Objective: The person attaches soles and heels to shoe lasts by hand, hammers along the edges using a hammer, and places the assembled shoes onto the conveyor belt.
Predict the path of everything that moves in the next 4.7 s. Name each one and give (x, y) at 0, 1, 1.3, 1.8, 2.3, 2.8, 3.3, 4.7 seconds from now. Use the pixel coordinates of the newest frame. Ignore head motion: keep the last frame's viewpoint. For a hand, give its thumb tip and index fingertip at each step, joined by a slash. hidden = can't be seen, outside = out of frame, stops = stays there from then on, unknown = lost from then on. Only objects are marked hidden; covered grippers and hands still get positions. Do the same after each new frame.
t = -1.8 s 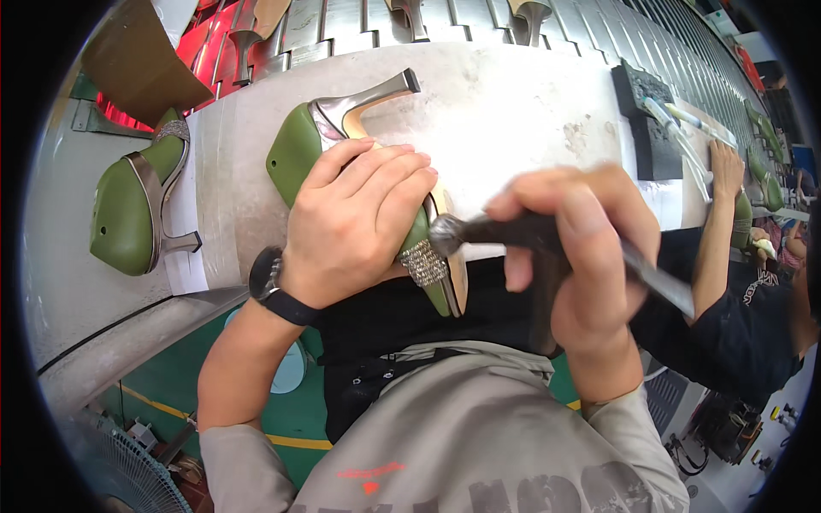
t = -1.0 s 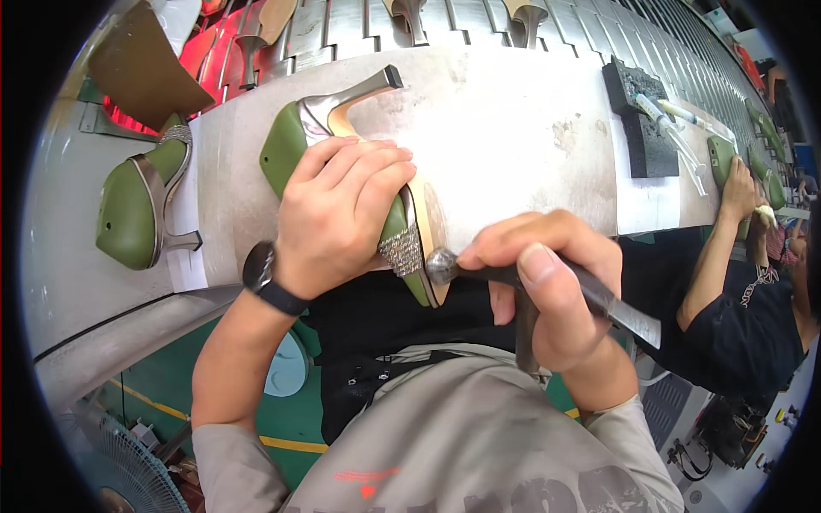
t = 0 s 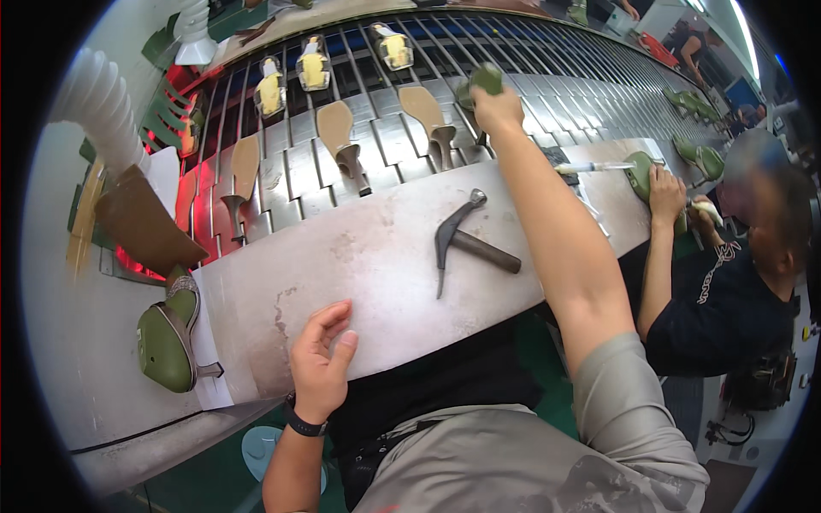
high-heeled shoe on green last: (482, 90) (506, 98) stops
green last with metallic shoe upper: (394, 49) (360, 39) (366, 61) (286, 321) (231, 394) (244, 331) (255, 303) (338, 403)
tan sole with metallic heel: (428, 122) (353, 154) (350, 142) (349, 196) (418, 220) (416, 205) (477, 334) (434, 357)
left hand: (353, 331)/(346, 303) (367, 56)/(330, 39) (334, 70)/(333, 70) (250, 371)/(218, 335) (207, 372)/(181, 346) (184, 260)/(210, 224) (162, 244)/(193, 210) (403, 476)/(380, 324)
right hand: (473, 85)/(492, 85) (421, 150)/(416, 140) (415, 141)/(420, 137) (370, 199)/(378, 183) (406, 240)/(398, 219) (382, 240)/(397, 257) (527, 391)/(497, 360) (411, 425)/(389, 425)

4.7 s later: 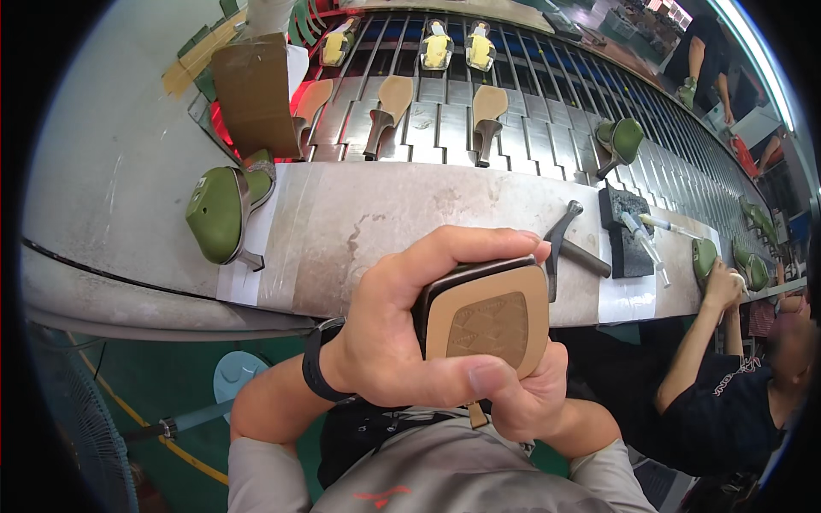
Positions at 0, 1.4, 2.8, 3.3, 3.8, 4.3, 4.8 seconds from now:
green last with metallic shoe upper: (443, 292) (479, 275) (432, 306) (418, 247) (432, 258) (458, 236) (469, 289)
tan sole with metallic heel: (488, 327) (540, 277) (406, 362) (454, 247) (470, 232) (422, 255) (479, 269)
left hand: (490, 385)/(516, 234) (502, 164)/(547, 164) (396, 305)/(377, 279) (445, 120)/(452, 112) (447, 65)/(489, 104) (419, 130)/(452, 108) (366, 193)/(429, 213)
right hand: (481, 357)/(451, 355) (556, 264)/(505, 266) (437, 383)/(448, 374) (487, 223)/(484, 257) (493, 233)/(467, 253) (443, 251)/(479, 231) (578, 276)/(553, 262)

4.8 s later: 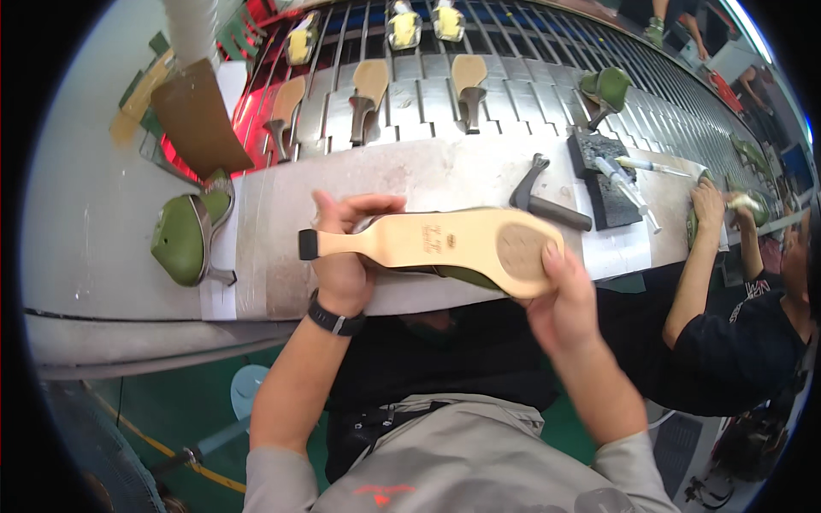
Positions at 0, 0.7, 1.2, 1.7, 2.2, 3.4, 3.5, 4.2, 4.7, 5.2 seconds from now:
green last with metallic shoe upper: (436, 267) (400, 254) (394, 254) (405, 245) (414, 250) (415, 249) (416, 249) (418, 250) (375, 239) (371, 251)
tan sole with metallic heel: (443, 244) (428, 266) (415, 258) (434, 240) (448, 240) (451, 237) (450, 238) (451, 235) (392, 258) (383, 287)
left hand: (314, 188)/(385, 195) (362, 149)/(418, 185) (364, 160)/(421, 187) (403, 123)/(434, 158) (434, 138)/(435, 161) (441, 144)/(436, 161) (440, 144)/(435, 161) (443, 147)/(440, 156) (374, 283)/(333, 221) (398, 309)/(375, 256)
right hand: (554, 235)/(526, 223) (439, 263)/(444, 230) (419, 252)/(429, 222) (432, 189)/(450, 179) (436, 186)/(456, 171) (424, 222)/(428, 185) (426, 222)/(428, 183) (427, 230)/(431, 191) (394, 264)/(393, 210) (395, 284)/(386, 238)

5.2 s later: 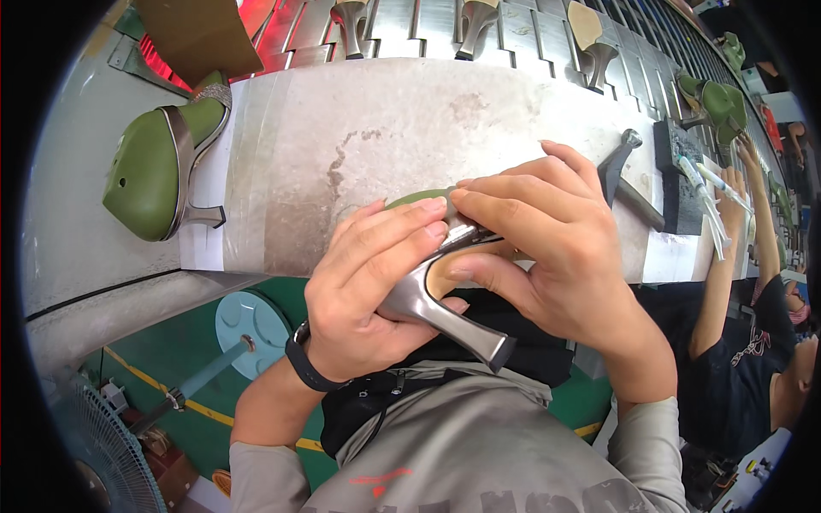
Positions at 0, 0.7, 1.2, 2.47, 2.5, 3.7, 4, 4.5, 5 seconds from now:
cobbler's hammer: (622, 180) (622, 180) (622, 180) (611, 187) (608, 189) (653, 205) (609, 288) (556, 315) (547, 322)
green last with metallic shoe upper: (436, 212) (469, 187) (465, 182) (514, 194) (512, 191) (514, 192) (515, 192) (493, 197) (503, 190)
tan sole with metallic heel: (449, 269) (485, 247) (488, 258) (541, 219) (538, 217) (543, 215) (545, 214) (498, 246) (478, 268)
left hand: (456, 294)/(446, 225) (445, 273)/(483, 172) (461, 275)/(491, 189) (524, 226)/(546, 114) (525, 228)/(546, 115) (512, 236)/(549, 114) (516, 234)/(554, 112) (502, 207)/(496, 146) (517, 221)/(501, 155)
right hand: (465, 267)/(468, 200) (493, 235)/(492, 153) (502, 240)/(505, 165) (617, 194)/(609, 152) (616, 192)/(609, 151) (611, 223)/(600, 184) (557, 275)/(576, 231) (515, 293)/(537, 252) (504, 315)/(507, 274)

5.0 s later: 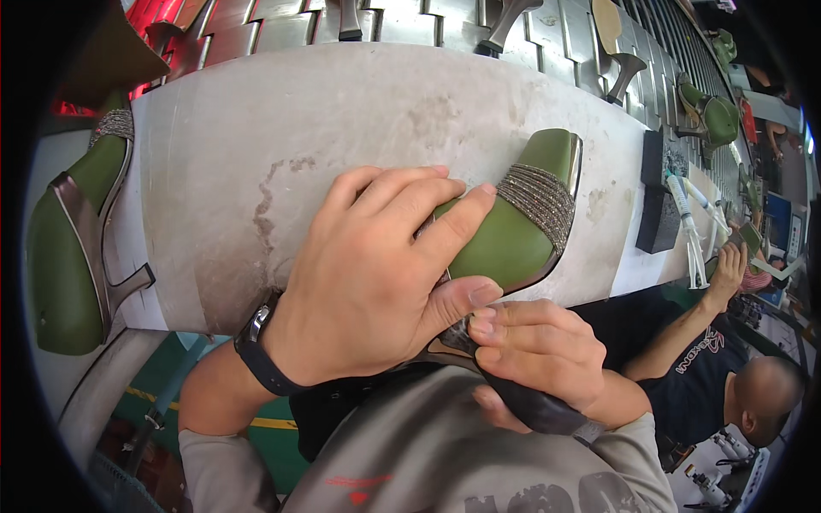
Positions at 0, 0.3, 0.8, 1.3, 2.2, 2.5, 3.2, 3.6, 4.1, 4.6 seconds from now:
cobbler's hammer: (520, 391) (489, 411) (517, 391) (652, 268) (664, 433) (723, 405) (548, 370) (584, 341) (535, 432) (583, 429)
green last with metallic shoe upper: (481, 244) (486, 249) (479, 250) (490, 232) (574, 318) (525, 340) (372, 268) (368, 261) stops
tan sole with metallic heel: (449, 344) (437, 352) (464, 309) (500, 280) (653, 312) (612, 366) (434, 253) (434, 239) stops
left hand: (497, 291)/(479, 190) (493, 277)/(485, 188) (475, 235)/(484, 176) (505, 262)/(520, 131) (640, 316)/(746, 249) (591, 323)/(718, 317) (438, 326)/(423, 342) (442, 335)/(431, 333) (429, 338)/(435, 337) (448, 331)/(431, 338)
right hand: (474, 373)/(481, 345) (458, 377)/(468, 360) (485, 336)/(513, 323) (610, 253)/(609, 223) (631, 445)/(683, 432) (701, 466)/(724, 388) (505, 386)/(512, 355) (529, 384)/(518, 338) (481, 427)/(482, 409) (550, 470)/(571, 424)

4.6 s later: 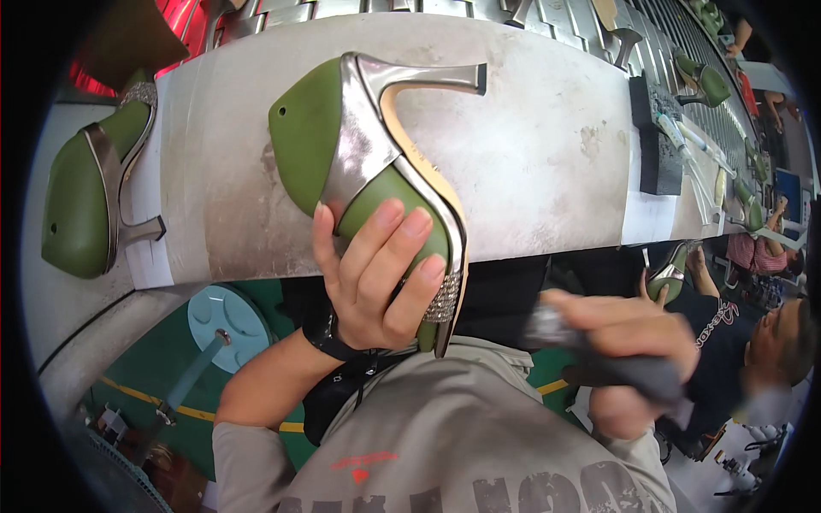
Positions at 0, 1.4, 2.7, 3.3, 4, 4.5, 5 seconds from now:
cobbler's hammer: (609, 363) (573, 155) (562, 150) (562, 150) (547, 151) (533, 335) (537, 336)
green last with metallic shoe upper: (372, 186) (381, 197) (384, 273) (618, 10) (633, 23) stops
tan sole with metallic heel: (430, 167) (462, 165) (430, 322) (591, 39) (604, 39) stops
high-heeled shoe on green last: (96, 186) (96, 186) (96, 186) (103, 172) (350, 162) (465, 206) (471, 198)
left hand: (454, 272)/(430, 252) (469, 302)/(477, 296) (178, 417)/(270, 246) (84, 193)/(88, 172) (282, 114)/(290, 72) (458, 182)/(449, 138) (452, 181)/(450, 137)
right hand: (577, 406)/(593, 334) (460, 116)/(454, 104) (573, 206)/(466, 197) (629, 8)/(638, 11) (565, 172)/(559, 121) (484, 335)/(513, 286) (484, 310)/(503, 271)

